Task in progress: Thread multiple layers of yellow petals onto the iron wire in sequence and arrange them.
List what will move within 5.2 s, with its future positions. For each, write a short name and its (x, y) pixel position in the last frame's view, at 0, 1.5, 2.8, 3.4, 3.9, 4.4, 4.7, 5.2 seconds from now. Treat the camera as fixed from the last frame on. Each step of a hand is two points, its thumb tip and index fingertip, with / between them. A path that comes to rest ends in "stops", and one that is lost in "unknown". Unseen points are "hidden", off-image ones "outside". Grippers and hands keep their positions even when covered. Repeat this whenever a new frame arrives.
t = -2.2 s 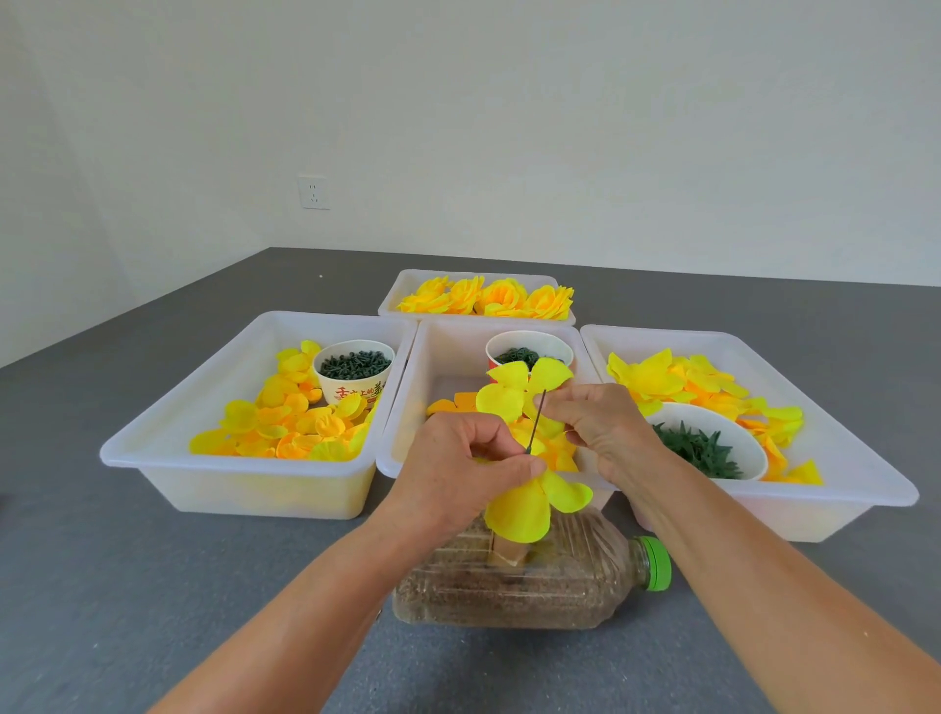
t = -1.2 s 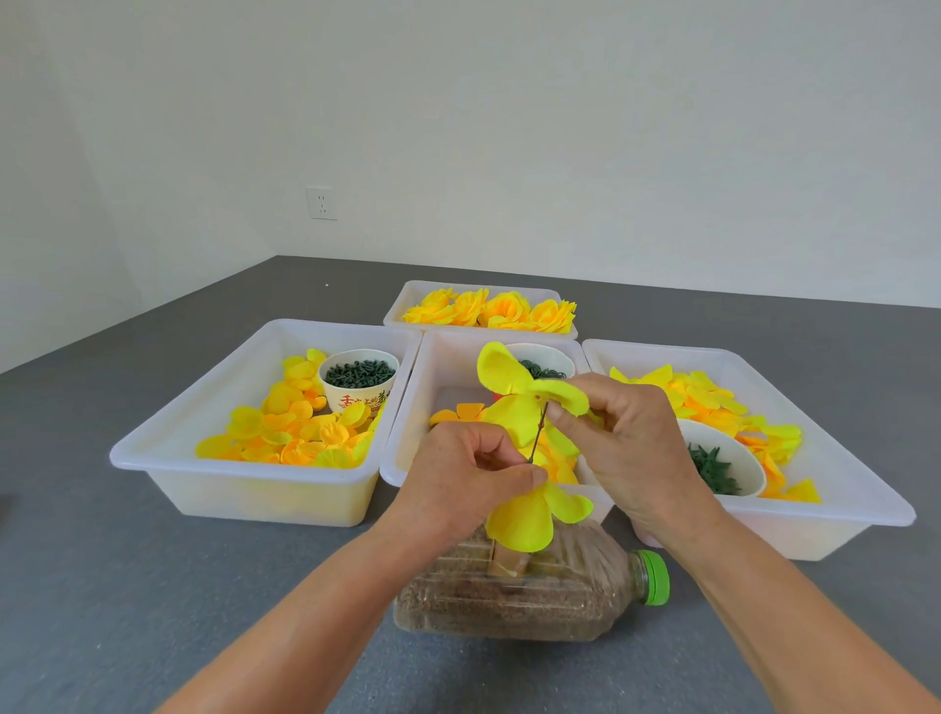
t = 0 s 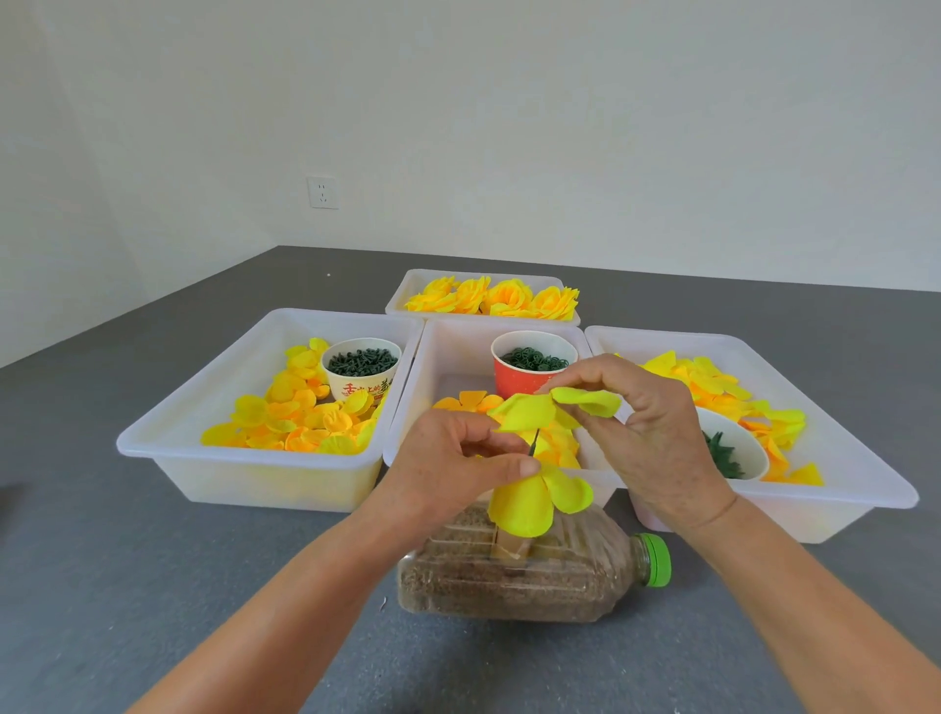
yellow fabric petal layer: (550, 408) (550, 448) (533, 467) (532, 465) (533, 462) (536, 465) (528, 463) (527, 457)
left hand: (537, 465)/(531, 452) (483, 444)/(518, 439) (490, 465)/(512, 446) (488, 464)/(511, 447) (490, 467)/(511, 429) (521, 474)/(477, 497) (523, 511)/(506, 517) (531, 469)/(517, 457)
right hand: (555, 398)/(548, 387) (559, 433)/(562, 409) (571, 479)/(551, 459) (588, 487)/(551, 455) (584, 476)/(569, 457) (567, 472)/(559, 455) (564, 465)/(559, 449) (561, 473)/(539, 456)

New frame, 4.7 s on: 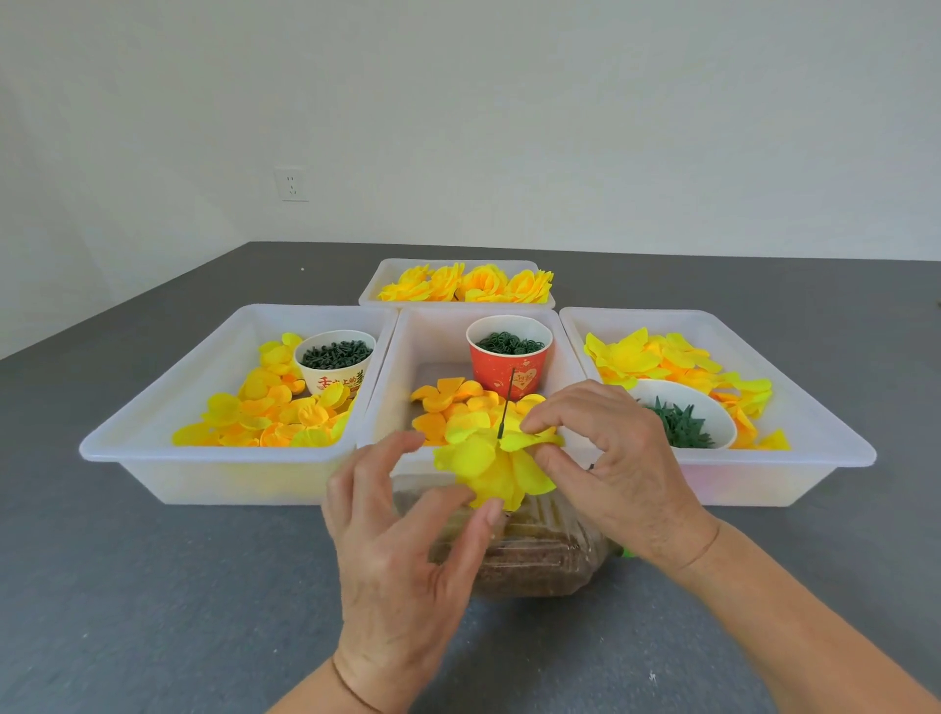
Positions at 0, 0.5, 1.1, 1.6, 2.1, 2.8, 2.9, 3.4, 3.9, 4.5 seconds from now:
yellow fabric petal layer: (497, 443) (495, 438) (492, 444) (491, 450) (489, 449) (504, 461) stops
left hand: (490, 490)/(476, 497) (498, 449)/(486, 438) (485, 469)/(493, 447) (483, 473)/(487, 447) (449, 415)/(461, 436) (509, 428)/(515, 404) (525, 433)/(528, 398) (512, 430)/(508, 438) stops
right hand: (532, 443)/(527, 427) (530, 450)/(508, 435) (510, 482)/(502, 456) (491, 436)/(495, 433) (487, 438)/(496, 436) (487, 442)/(496, 438) (488, 446)/(498, 440) (501, 455)/(504, 438) (530, 417)/(531, 405) (627, 374)/(646, 369)

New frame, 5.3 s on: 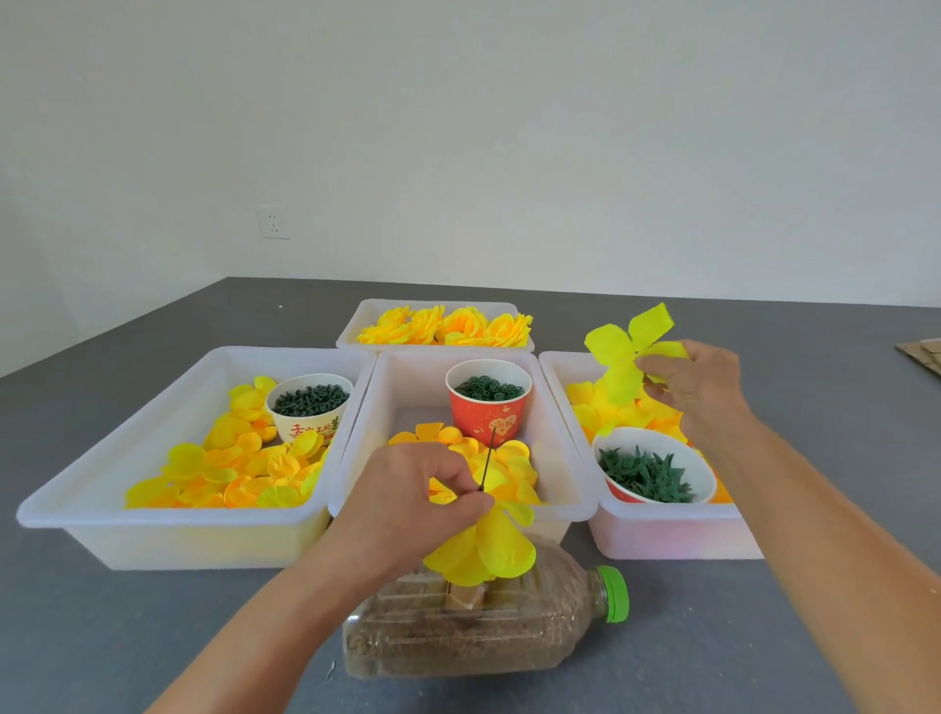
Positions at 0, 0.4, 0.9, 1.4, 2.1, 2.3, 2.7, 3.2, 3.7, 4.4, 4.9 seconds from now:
yellow fabric petal layer: (487, 537) (484, 538) (484, 540) (483, 539) (483, 541) (484, 543) (478, 554) (473, 554) hidden hidden hidden
yellow fabric petal layer: (634, 350) (584, 365) (508, 396) (490, 418) (480, 450) (474, 443) (478, 477) (472, 488) (470, 518) (472, 520) (470, 528)
left hand: (491, 492)/(476, 504) (489, 495)/(479, 507) (488, 496)/(477, 507) (488, 494)/(477, 505) (486, 492)/(479, 497) (489, 500)/(484, 502) (466, 518)/(468, 499) (441, 477)/(429, 429) (428, 479)/(438, 476) (447, 481)/(450, 485) (444, 493)/(451, 503)
right hand: (635, 365)/(647, 359) (582, 381)/(588, 358) (517, 407)/(512, 400) (493, 423)/(488, 420) (497, 436)/(485, 416) (510, 443)/(495, 427) (507, 445)/(497, 448) (504, 462)/(493, 461) (506, 481)/(488, 482) (509, 481)/(492, 485) (498, 491)/(488, 502)

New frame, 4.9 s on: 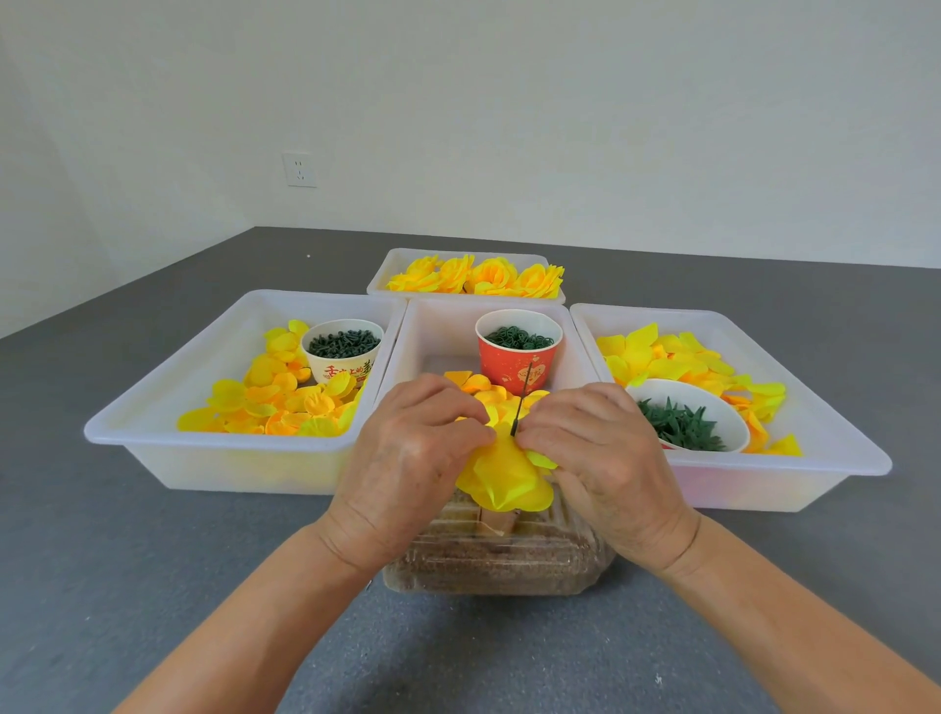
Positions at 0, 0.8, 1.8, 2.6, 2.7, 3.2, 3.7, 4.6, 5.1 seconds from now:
yellow fabric petal layer: (506, 458) (508, 461) (524, 466) (518, 464) (521, 464) (521, 468) stops
yellow fabric petal layer: hidden hidden hidden (647, 336) (649, 325) (588, 303) (545, 338) (532, 357) (526, 378)
left hand: (482, 423)/(487, 434) (511, 403)/(505, 434) (530, 443)/(515, 443) stops
right hand: (534, 425)/(523, 435) (503, 430)/(507, 431) (620, 343)/(615, 350) (675, 333)/(680, 347) (680, 323)/(688, 334) (592, 327)/(604, 307) (537, 349)/(552, 339) (531, 369)/(534, 355) (528, 377)/(524, 353)

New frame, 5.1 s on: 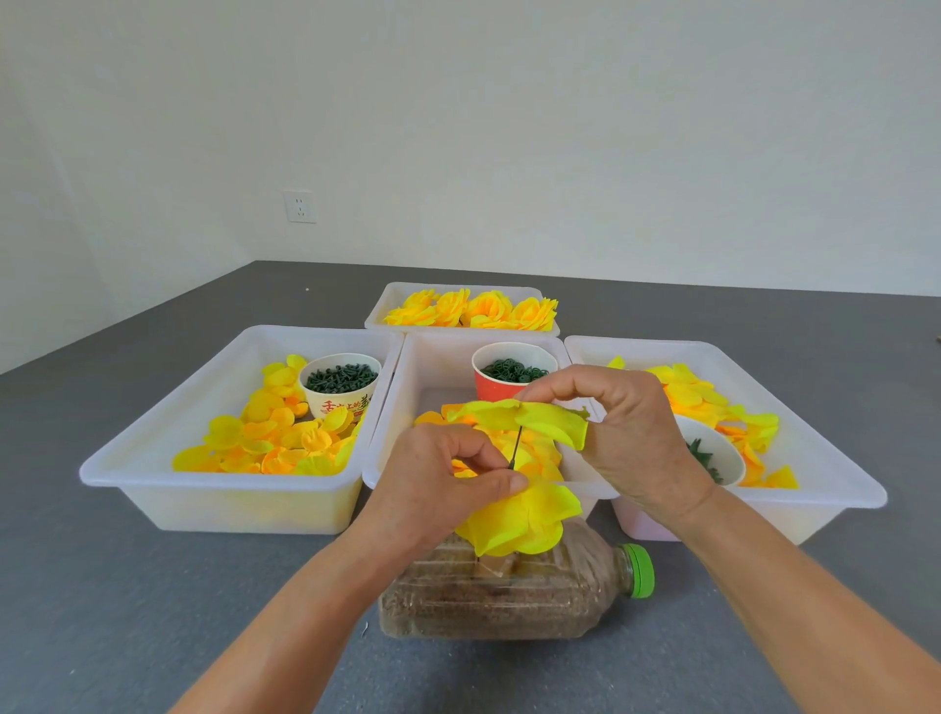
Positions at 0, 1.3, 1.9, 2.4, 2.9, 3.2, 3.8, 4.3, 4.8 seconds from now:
yellow fabric petal layer: (522, 417) (530, 394) (522, 394) (529, 438) (516, 461) (515, 463) (509, 475) stops
left hand: (526, 477)/(516, 481) (526, 476)/(515, 478) (526, 477)/(515, 479) (520, 474)/(511, 466) (472, 447)/(460, 437) (475, 448)/(484, 430) (462, 458)/(483, 440) (453, 466)/(479, 448) (457, 470)/(481, 446)
right hand: (524, 415)/(519, 392) (533, 389)/(522, 387) (527, 395)/(520, 383) (525, 436)/(522, 405) (524, 458)/(511, 428) (523, 463)/(509, 433) (563, 482)/(539, 469) (557, 485)/(532, 481) (556, 504)/(533, 483)

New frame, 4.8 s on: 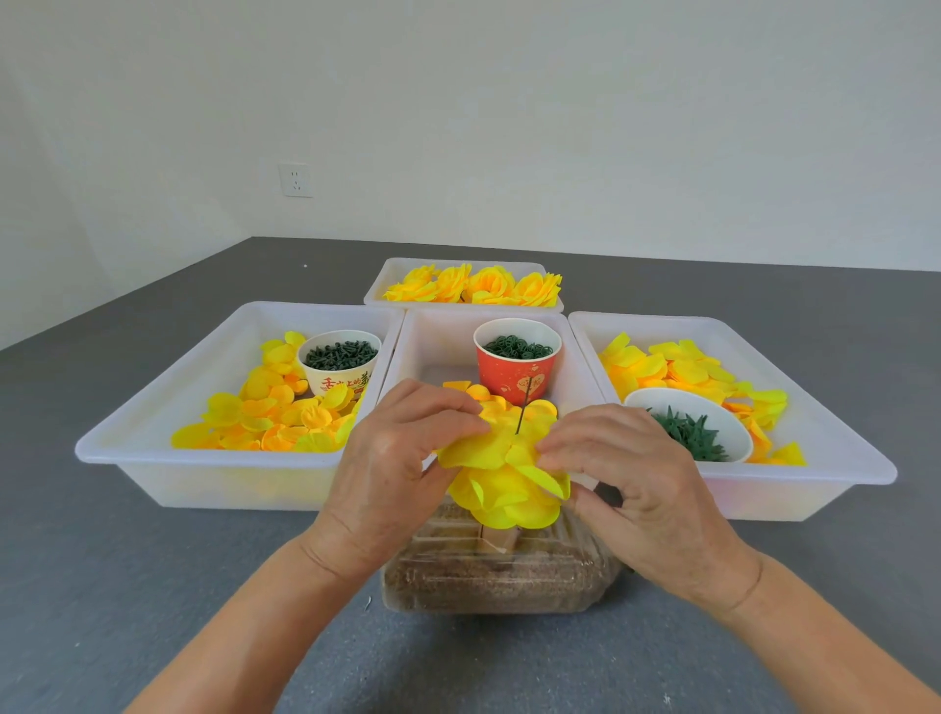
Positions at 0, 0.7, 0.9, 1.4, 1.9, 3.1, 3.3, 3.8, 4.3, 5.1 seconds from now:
yellow fabric petal layer: (507, 448) (510, 464) (510, 467) (510, 476) (514, 487) (528, 484) stops
yellow fabric petal layer: hidden hidden hidden hidden hidden hidden hidden (637, 311) (619, 313) (558, 348)
left hand: (459, 447)/(484, 422) (454, 454)/(499, 442) (460, 455)/(499, 445) (473, 487)/(512, 458) (526, 432)/(521, 441) (531, 444)/(515, 459) (529, 440)/(513, 455) (529, 446)/(511, 464) (524, 448)/(508, 465) (526, 441)/(518, 448)
right hand: (561, 481)/(538, 460) (558, 467)/(521, 458) (564, 477)/(518, 462) (504, 450)/(517, 437) (496, 452)/(507, 452) (621, 345)/(658, 354) (644, 364)/(658, 355) (652, 341)/(665, 329) (620, 338)/(639, 331) (560, 349)/(573, 362)

